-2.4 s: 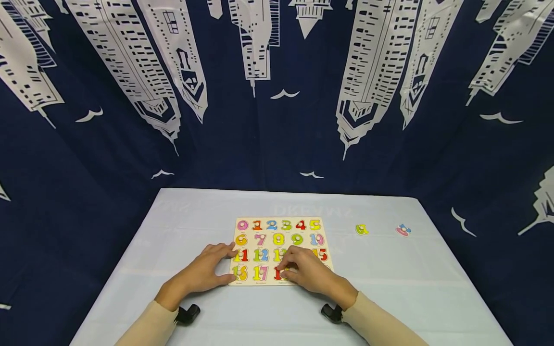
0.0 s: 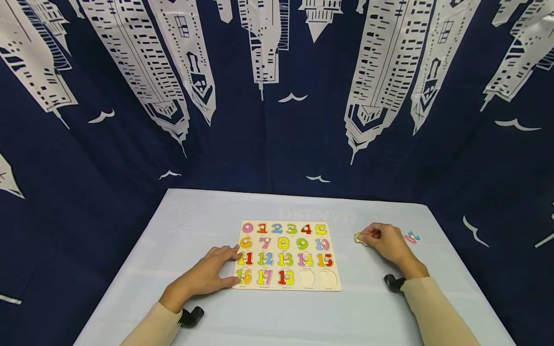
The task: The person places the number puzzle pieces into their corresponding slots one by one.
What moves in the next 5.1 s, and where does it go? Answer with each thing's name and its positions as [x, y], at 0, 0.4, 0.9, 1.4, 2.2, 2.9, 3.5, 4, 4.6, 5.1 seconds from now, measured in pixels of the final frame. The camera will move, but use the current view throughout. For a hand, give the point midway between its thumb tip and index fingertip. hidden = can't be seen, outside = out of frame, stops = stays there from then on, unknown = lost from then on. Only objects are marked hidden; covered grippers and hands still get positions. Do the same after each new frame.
yellow and green number 19 puzzle piece: [361, 237] [347, 243] [325, 259] [308, 275] stops
right hand: [367, 237] [351, 242] [327, 259] [314, 274] [313, 279] [319, 270] [374, 238] [412, 231] [414, 237] [408, 239]

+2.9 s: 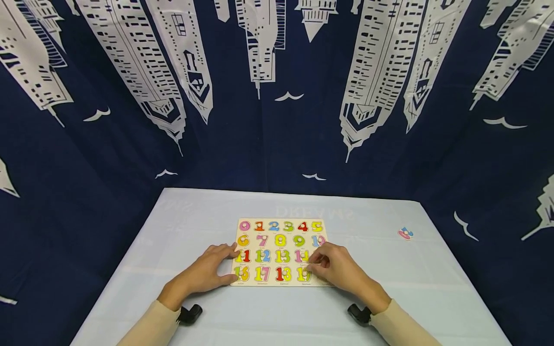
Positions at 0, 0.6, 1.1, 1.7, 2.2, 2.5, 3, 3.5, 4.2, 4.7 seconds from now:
blue and pink number 20 puzzle piece: [405, 234] [405, 234] [405, 234] [404, 232] [399, 234] [389, 234] [368, 237] [348, 245] [327, 273] [325, 273]
right hand: [316, 267] [369, 234] [405, 227] [407, 233] [402, 235] [394, 234] [373, 237] [354, 245] [333, 275] [329, 275]

